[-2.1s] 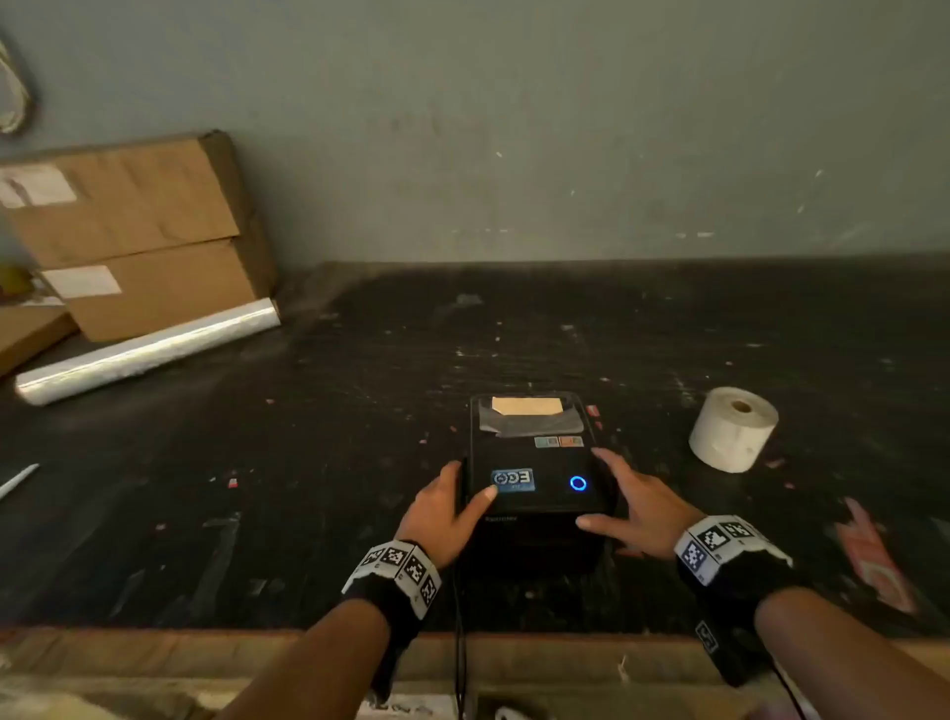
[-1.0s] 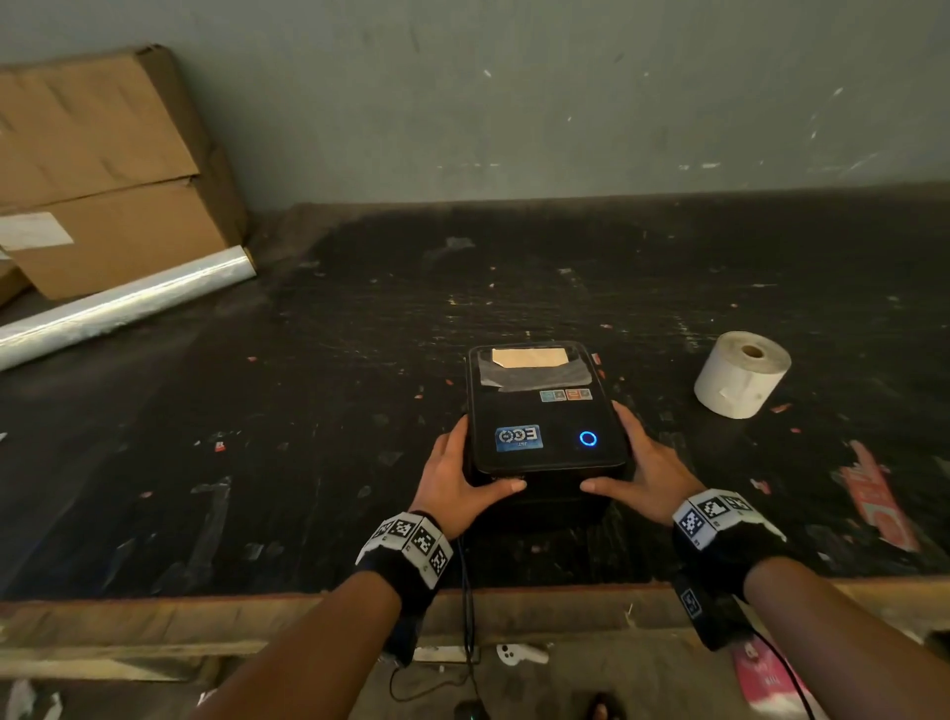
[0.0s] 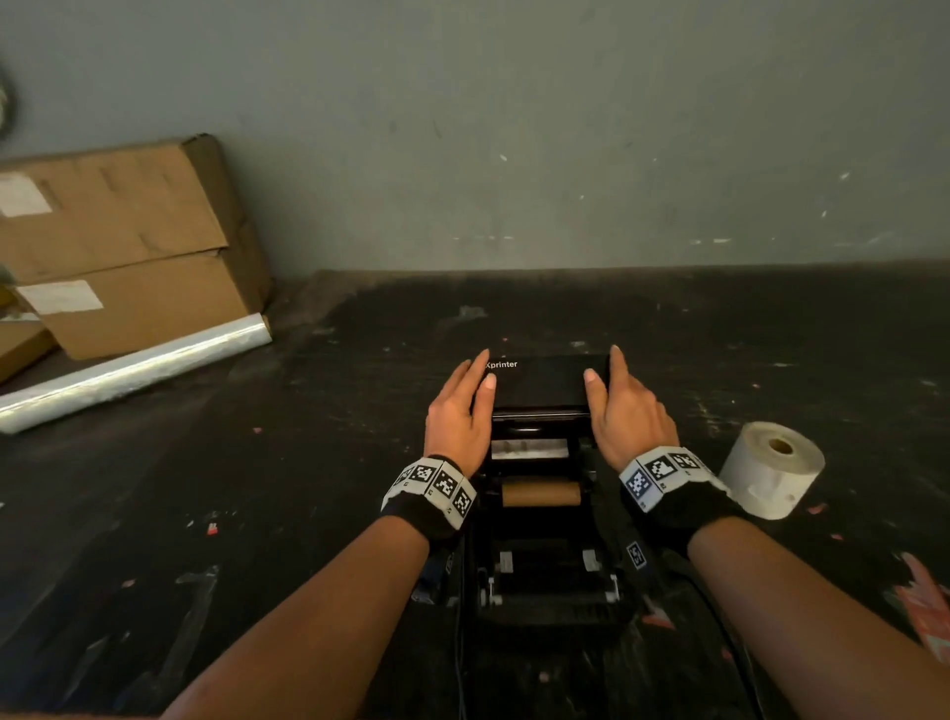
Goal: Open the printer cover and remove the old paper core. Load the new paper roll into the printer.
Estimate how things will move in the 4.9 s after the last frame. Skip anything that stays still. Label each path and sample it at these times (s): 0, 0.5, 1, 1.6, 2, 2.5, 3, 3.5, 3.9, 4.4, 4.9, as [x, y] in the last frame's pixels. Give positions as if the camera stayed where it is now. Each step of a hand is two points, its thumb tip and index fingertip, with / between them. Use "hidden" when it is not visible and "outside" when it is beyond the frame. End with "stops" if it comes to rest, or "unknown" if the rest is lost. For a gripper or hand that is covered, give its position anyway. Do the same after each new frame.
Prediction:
black printer cover: [542, 392] [530, 373] [533, 381] stops
brown cardboard core: [540, 493] [540, 493] [540, 493] [538, 491] [544, 454] [703, 476] [828, 465] [808, 466] [796, 477] [745, 514] [755, 558]
black roll spindle with flange: [586, 491] [586, 491] [586, 491] [581, 488] [592, 453] [766, 482] [902, 470] [883, 458] [867, 465] [878, 506] [867, 540]
black detachable spindle end plate: [497, 493] [497, 493] [497, 493] [498, 489] [498, 453] [642, 468] [708, 488] hidden hidden hidden hidden
left hand: [489, 378]/[486, 351] [476, 338]/[481, 321] [473, 389]/[449, 372] [498, 487]/[497, 467] [501, 442]/[505, 434] [645, 460]/[646, 452] [723, 503]/[694, 504] [690, 537]/[654, 518] [760, 463]/[751, 471] [719, 523]/[706, 510] [733, 575]/[712, 550]
right hand: [588, 371]/[613, 345] [581, 331]/[578, 316] [615, 340]/[632, 331] [574, 489]/[570, 472] [599, 453]/[583, 422] [776, 474]/[756, 464] [900, 463]/[875, 454] [857, 448]/[847, 445] [839, 458]/[821, 455] [897, 498]/[878, 497] [876, 523]/[860, 524]

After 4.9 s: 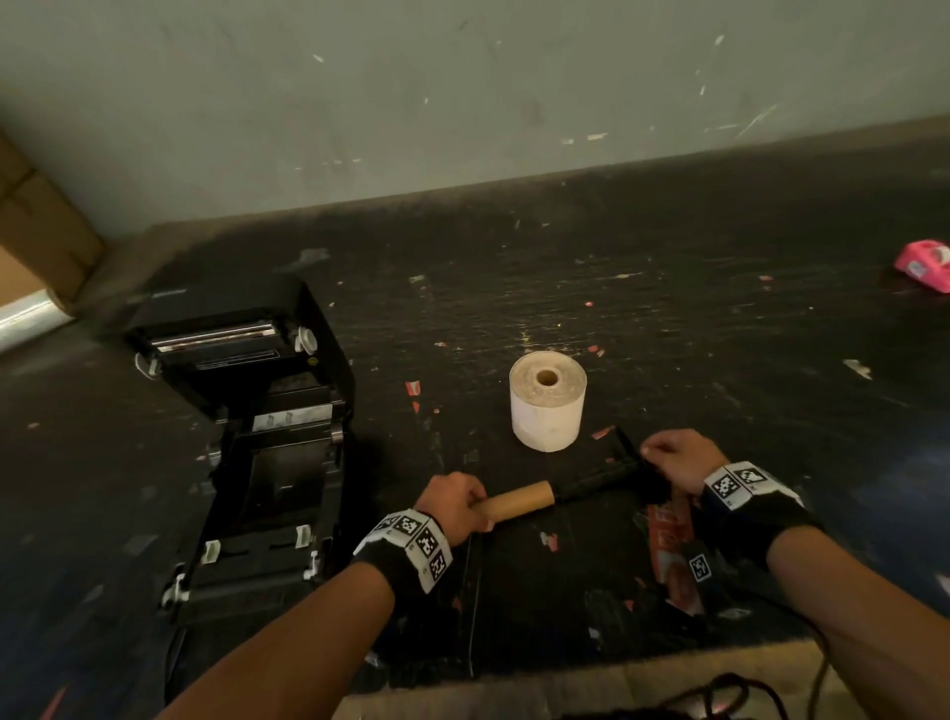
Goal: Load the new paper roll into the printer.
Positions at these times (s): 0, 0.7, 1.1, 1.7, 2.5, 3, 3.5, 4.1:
black roll spindle with flange: [612, 474] [588, 477] stops
white paper roll: [548, 399] [541, 404] [539, 380] [509, 350] [509, 388] [512, 374] [516, 390] [499, 422]
small white sticker scrap: hidden hidden hidden hidden hidden [525, 347] [546, 349] [593, 405]
left hand: [491, 524]/[486, 497] [505, 420]/[522, 386] [499, 368]/[470, 364] [490, 314]/[475, 315] [492, 344]/[484, 346] [496, 335]/[492, 337] [501, 354]/[496, 353] [492, 390]/[480, 384]
right hand: [642, 450]/[635, 450] [524, 421]/[531, 355] [538, 350]/[555, 329] [528, 301]/[523, 267] [512, 351]/[502, 355] [538, 341]/[527, 344] [558, 336]/[544, 341] [601, 405]/[591, 396]

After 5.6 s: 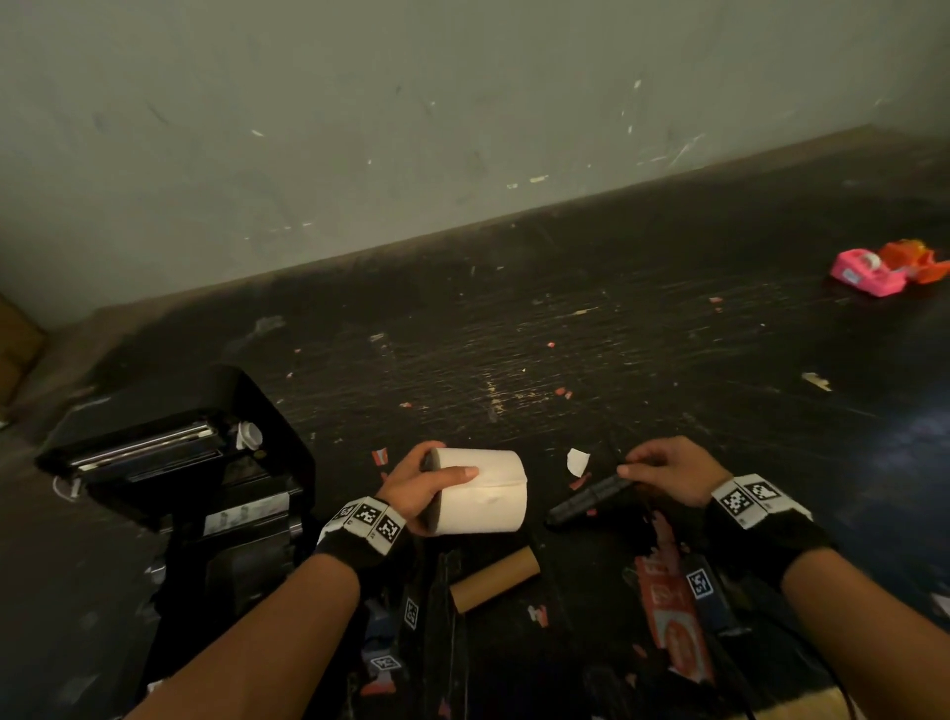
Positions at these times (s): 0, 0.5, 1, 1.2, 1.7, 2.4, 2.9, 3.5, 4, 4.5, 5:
black roll spindle with flange: [601, 493] [592, 417] [553, 404] [528, 423] [480, 439] [485, 443] [564, 440] [572, 451] [523, 427] [462, 430] [353, 462]
black detachable spindle end plate: hidden hidden hidden hidden hidden hidden hidden [433, 556] [407, 464] [376, 472] [282, 514]
white paper roll: [479, 491] [467, 445] [419, 426] [403, 435] [421, 440] [442, 461] [525, 469] [534, 486] [489, 461] [436, 459] [348, 488]
left hand: [475, 471]/[456, 450] [456, 435]/[439, 407] [394, 419]/[389, 383] [378, 433]/[374, 391] [394, 441]/[387, 395] [411, 461]/[392, 418] [429, 581]/[408, 537] [429, 572]/[419, 555] [401, 461]/[404, 442] [358, 462]/[371, 445] [265, 510]/[289, 476]
right hand: [618, 471]/[620, 466] [620, 405]/[616, 393] [591, 386]/[585, 357] [568, 402]/[559, 372] [485, 411]/[476, 379] [457, 429]/[472, 392] [545, 444]/[555, 416] [554, 460]/[566, 435] [510, 430]/[505, 422] [458, 424]/[450, 419] [364, 463]/[390, 414]

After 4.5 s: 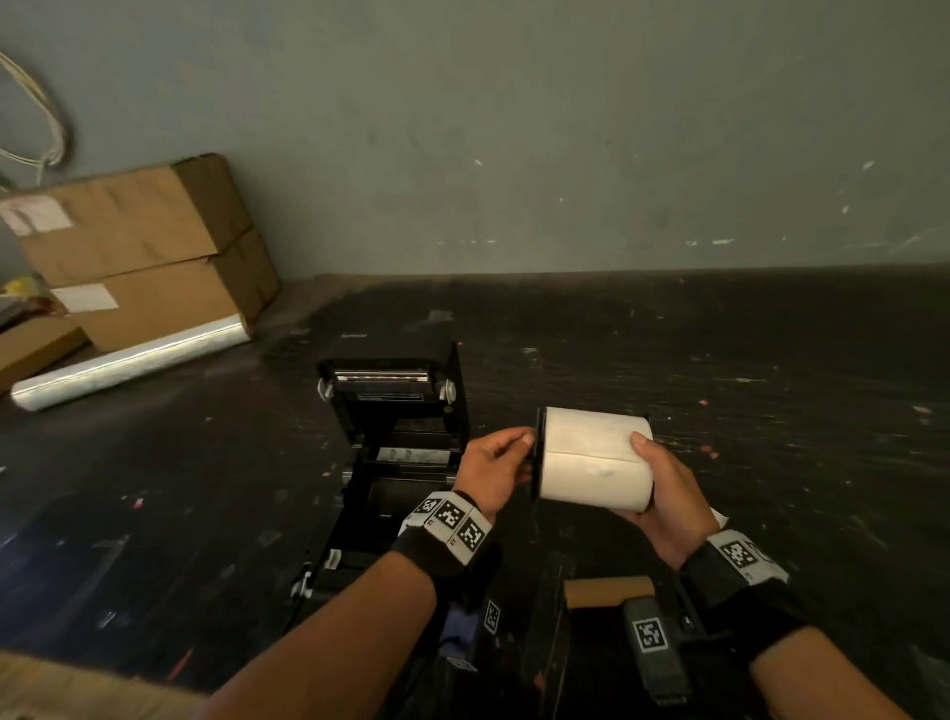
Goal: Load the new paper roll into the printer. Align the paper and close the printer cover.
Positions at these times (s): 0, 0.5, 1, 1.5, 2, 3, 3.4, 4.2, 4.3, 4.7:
black roll spindle with flange: [650, 432] [572, 426] [434, 462] [405, 453] [426, 480] [430, 496] hidden hidden hidden hidden
black detachable spindle end plate: [539, 453] [465, 456] [337, 469] [319, 460] [338, 470] [344, 491] hidden hidden hidden hidden
white paper roll: [595, 459] [521, 455] [388, 469] [364, 460] [384, 477] [390, 496] [381, 496] stops
left hand: [528, 439]/[539, 430] [457, 449]/[477, 431] [350, 469]/[367, 445] [328, 464]/[346, 430] [345, 485]/[358, 441] [353, 507]/[355, 456] [351, 507]/[356, 465] [352, 524]/[345, 513] [351, 526]/[347, 513] [346, 534]/[346, 521]
right hand: [626, 434]/[615, 430] [544, 438]/[565, 409] [444, 437]/[431, 431] [416, 449]/[411, 445] [435, 488]/[439, 476] [436, 492]/[435, 488] [399, 491]/[419, 504] [400, 523]/[417, 539] [400, 523]/[411, 539] [398, 542]/[408, 557]

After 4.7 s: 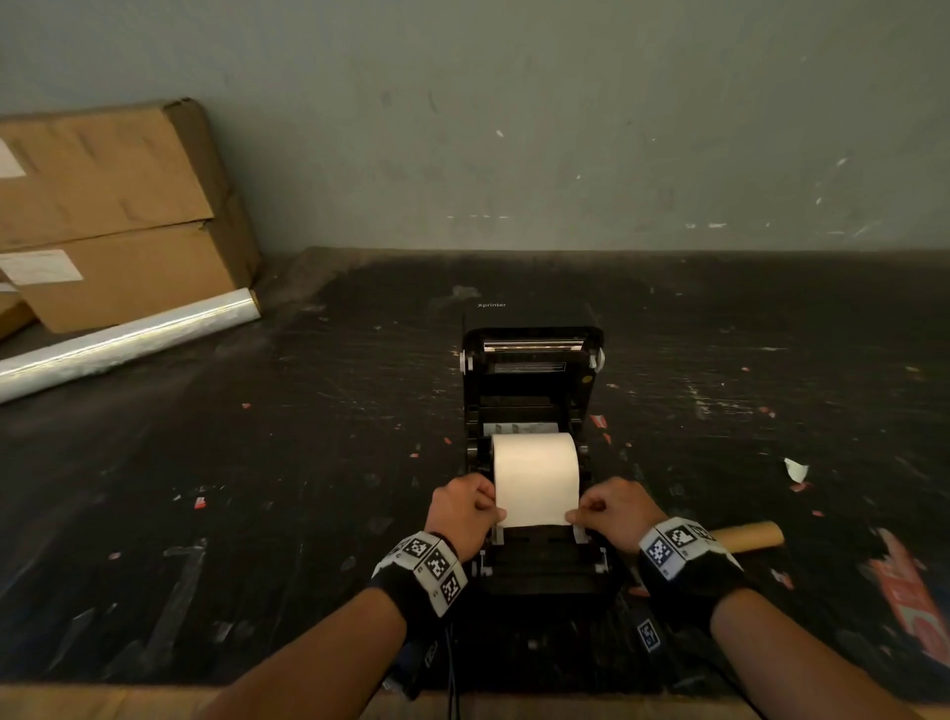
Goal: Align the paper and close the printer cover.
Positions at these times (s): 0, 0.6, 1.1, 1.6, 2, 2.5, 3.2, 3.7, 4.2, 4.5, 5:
left hand: [505, 509]/[498, 497] [503, 512]/[499, 502] [503, 511]/[497, 500] [502, 513]/[496, 500] [502, 514]/[498, 504] [498, 510]/[491, 491] [501, 511]/[487, 482] [505, 509]/[497, 501] [509, 511]/[497, 508] [523, 525]/[516, 496] [524, 566]/[524, 547]
right hand: [564, 511]/[576, 525] [562, 516]/[575, 528] [562, 510]/[572, 522] [563, 513]/[573, 526] [560, 515]/[576, 525] [566, 519]/[578, 528] [568, 518]/[572, 522] [566, 522]/[574, 527] [566, 516]/[574, 519] [573, 559]/[564, 542] [568, 554]/[567, 558]

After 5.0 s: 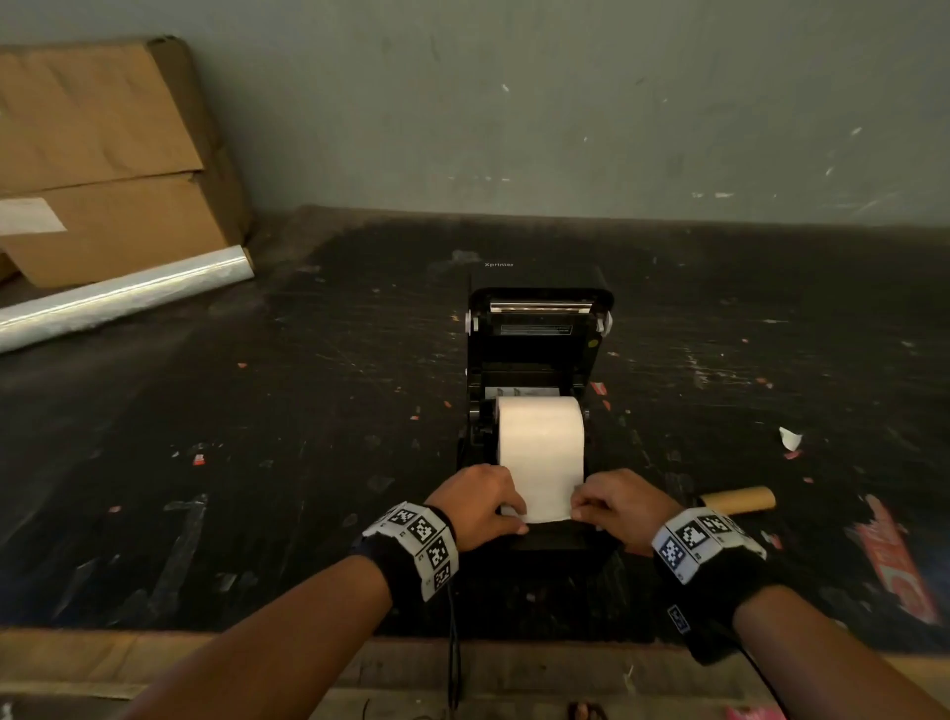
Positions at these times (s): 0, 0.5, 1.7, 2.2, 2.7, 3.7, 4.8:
black printer cover: [537, 324] [537, 324] [537, 324] [537, 324] [537, 315] [548, 425] [545, 448]
left hand: [526, 524]/[526, 507] [520, 529]/[522, 526] [517, 637]/[510, 628] [479, 252]/[477, 265] [492, 250]/[481, 288] [500, 463]/[481, 411] [516, 486]/[471, 447]
right hand: [570, 513]/[568, 518] [575, 551]/[576, 534] [590, 611]/[587, 609] [631, 298]/[631, 305] [592, 260]/[585, 281] [617, 466]/[626, 421] [590, 497]/[622, 445]

